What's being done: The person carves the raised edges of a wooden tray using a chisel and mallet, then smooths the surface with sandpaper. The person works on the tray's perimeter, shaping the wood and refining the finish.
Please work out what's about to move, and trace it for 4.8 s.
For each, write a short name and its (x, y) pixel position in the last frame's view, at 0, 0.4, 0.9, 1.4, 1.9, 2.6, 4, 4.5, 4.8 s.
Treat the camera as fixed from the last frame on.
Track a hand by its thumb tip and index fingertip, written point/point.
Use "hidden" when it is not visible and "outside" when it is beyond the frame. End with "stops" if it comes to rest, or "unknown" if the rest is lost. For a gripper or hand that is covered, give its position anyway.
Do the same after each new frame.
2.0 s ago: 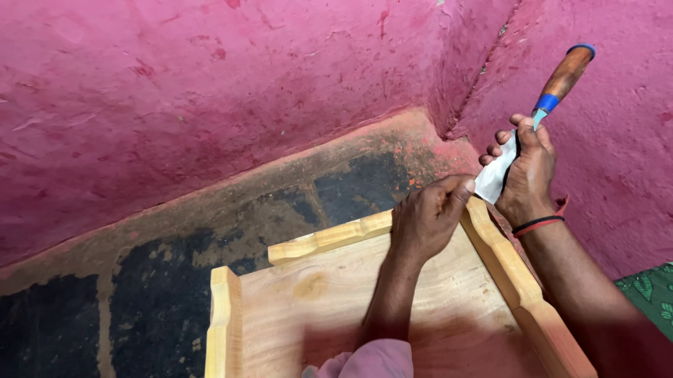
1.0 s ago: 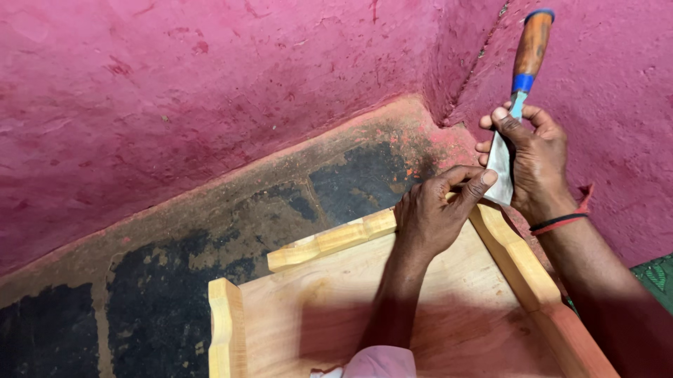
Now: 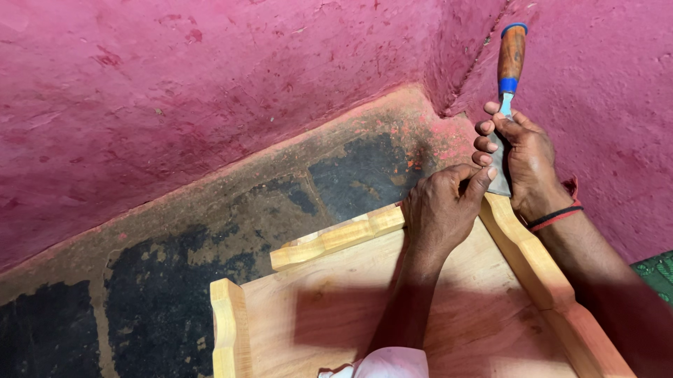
wide chisel with wooden handle and blue collar: (505, 109) (511, 101) (516, 97) (511, 102) (517, 98) (502, 112) outside (553, 108) (532, 105)
left hand: (493, 169)/(478, 180) (493, 174)/(477, 186) (494, 173)/(478, 188) (496, 179)/(485, 184) (493, 179)/(481, 187) (502, 191)/(489, 194) (422, 226)/(383, 243) (414, 221)/(379, 236) (444, 178)/(431, 197)
right hand: (499, 115)/(490, 106) (502, 113)/(496, 101) (506, 111)/(499, 97) (502, 120)/(495, 105) (504, 117)/(500, 101) (495, 129)/(486, 115) outside (536, 114)/(531, 101) (514, 114)/(510, 99)

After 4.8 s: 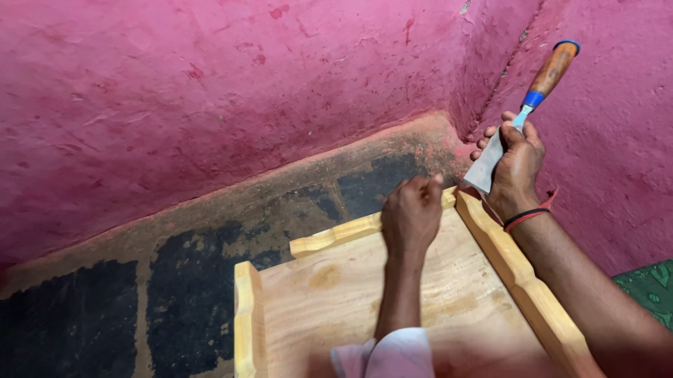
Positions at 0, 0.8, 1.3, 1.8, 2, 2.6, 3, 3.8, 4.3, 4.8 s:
wide chisel with wooden handle and blue collar: (522, 118) (529, 123) (524, 122) (528, 122) (531, 121) (522, 126) (524, 126) (511, 128) (524, 120) (520, 119)
left hand: (438, 175)/(428, 194) (477, 162)/(474, 170) (477, 169)/(475, 173) (476, 170)/(475, 173) (476, 169)/(475, 171) (472, 177)/(473, 178) (475, 176)/(473, 178) (474, 180)/(471, 178) (473, 165)/(473, 167) (474, 167)/(471, 172)
right hand: (505, 125)/(504, 112) (515, 128)/(512, 122) (514, 126)/(510, 123) (514, 127)/(512, 124) (515, 128)/(514, 124) (507, 131)/(505, 130) (508, 130)/(507, 129) (496, 134)/(496, 133) (508, 125)/(507, 127) (505, 125)/(505, 125)

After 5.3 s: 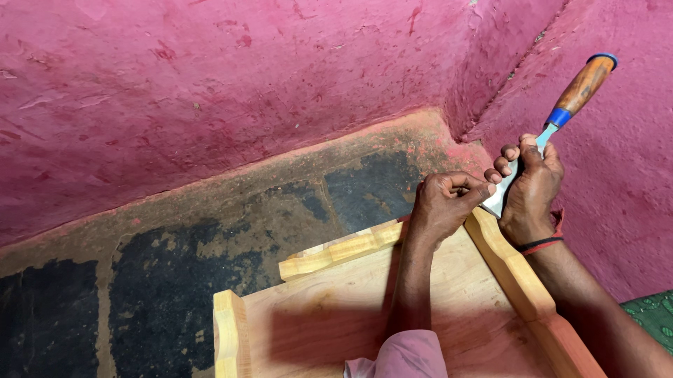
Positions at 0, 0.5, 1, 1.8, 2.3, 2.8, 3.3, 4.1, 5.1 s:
wide chisel with wooden handle and blue collar: (546, 134) (540, 146) (544, 128) (542, 132) (535, 144) (547, 130) (540, 138) (541, 132) (542, 138)
left hand: (491, 188)/(485, 193) (491, 197)/(487, 200) (495, 186)/(489, 190) (494, 190)/(484, 197) (494, 201)/(482, 207) (495, 193)/(481, 202) (493, 200)/(480, 200) (492, 197)/(480, 199) (490, 205)/(472, 208)

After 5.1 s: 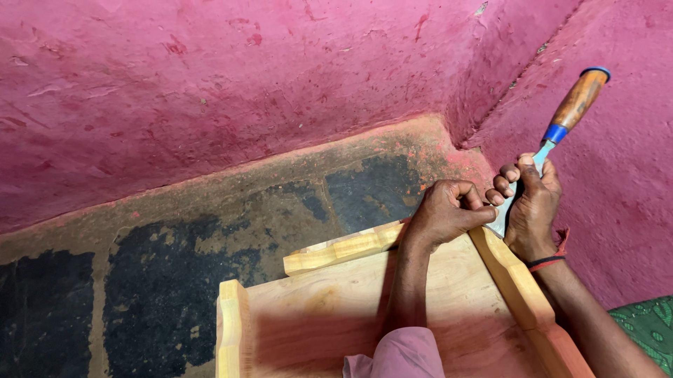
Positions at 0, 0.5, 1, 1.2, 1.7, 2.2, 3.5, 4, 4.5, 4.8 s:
wide chisel with wooden handle and blue collar: (544, 151) (539, 153) (527, 143) (530, 139) (532, 140) (528, 138) (499, 129) (497, 143) (498, 128) (495, 132)
left hand: (491, 214)/(474, 216) (504, 215)/(479, 216) (501, 212)/(482, 213) (500, 213)/(482, 214) (498, 214)/(481, 216) (497, 213)/(478, 214) (479, 219)/(475, 218) (481, 231)/(474, 225) (483, 222)/(478, 221) (481, 229)/(476, 223)
right hand: (525, 157)/(525, 162) (520, 158)/(521, 163) (515, 151)/(514, 153) (513, 150)/(513, 154) (513, 152)/(515, 156) (510, 153)/(510, 152) (490, 149)/(480, 133) (489, 164)/(480, 158) (497, 144)/(477, 131) (493, 149)/(476, 141)

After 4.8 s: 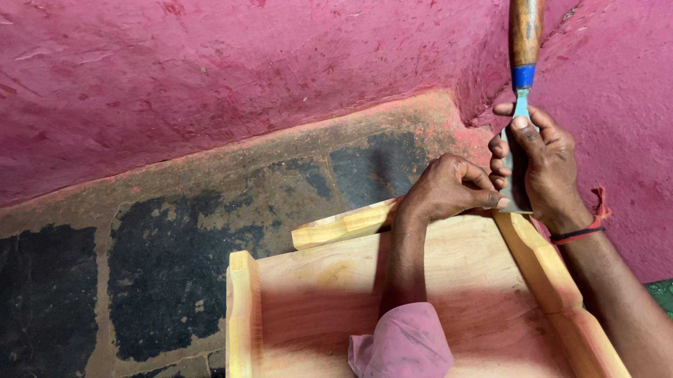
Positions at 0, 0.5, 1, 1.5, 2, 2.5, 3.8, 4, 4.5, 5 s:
wide chisel with wooden handle and blue collar: (522, 101) (525, 114) (554, 85) (553, 107) (539, 117) (498, 145) (531, 117) (510, 127) (505, 148) (594, 113)
left hand: (499, 204)/(493, 198) (505, 214)/(488, 207) (503, 183)/(503, 192) (507, 198)/(492, 182) (508, 212)/(502, 190) (510, 226)/(494, 179) (508, 214)/(495, 194) (505, 222)/(490, 189) (505, 232)/(484, 198) (501, 209)/(503, 192)
right hand: (519, 118)/(500, 111) (518, 140)/(507, 139) (556, 109)/(538, 98) (540, 121)/(537, 117) (525, 133)/(520, 140) (489, 153)/(485, 160) (524, 129)/(519, 145) (505, 139)/(500, 152) (499, 153)/(493, 160) (588, 118)/(561, 140)

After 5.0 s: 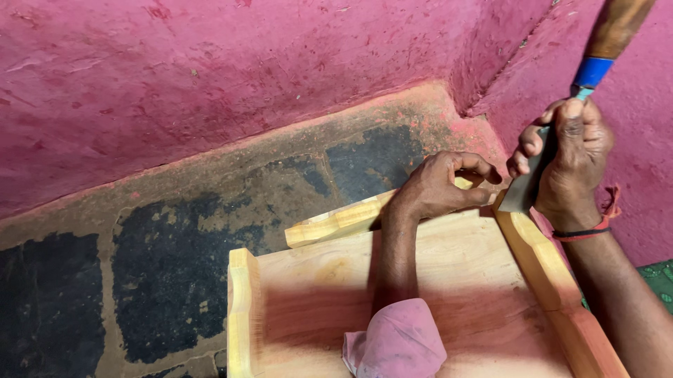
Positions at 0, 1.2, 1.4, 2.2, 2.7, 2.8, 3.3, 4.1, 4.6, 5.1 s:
wide chisel with wooden handle and blue collar: (579, 97) (496, 143) (518, 127) (576, 113) (524, 134) (526, 135) (638, 114) (607, 125) (560, 113) (627, 112)
left hand: (492, 198)/(494, 181) (479, 207)/(475, 199) (481, 201)/(490, 194) (499, 227)/(496, 203) (496, 225)/(490, 205) (499, 225)/(492, 205) (504, 223)/(497, 205) (505, 219)/(500, 205) (503, 217)/(496, 202) (506, 215)/(500, 199)
right hand: (574, 102)/(549, 126) (488, 145)/(482, 158) (523, 126)/(510, 138) (573, 122)/(554, 139) (519, 138)/(517, 150) (528, 138)/(523, 150) (631, 129)/(595, 146) (551, 136)/(572, 152) (518, 139)/(533, 139) (613, 115)/(593, 139)

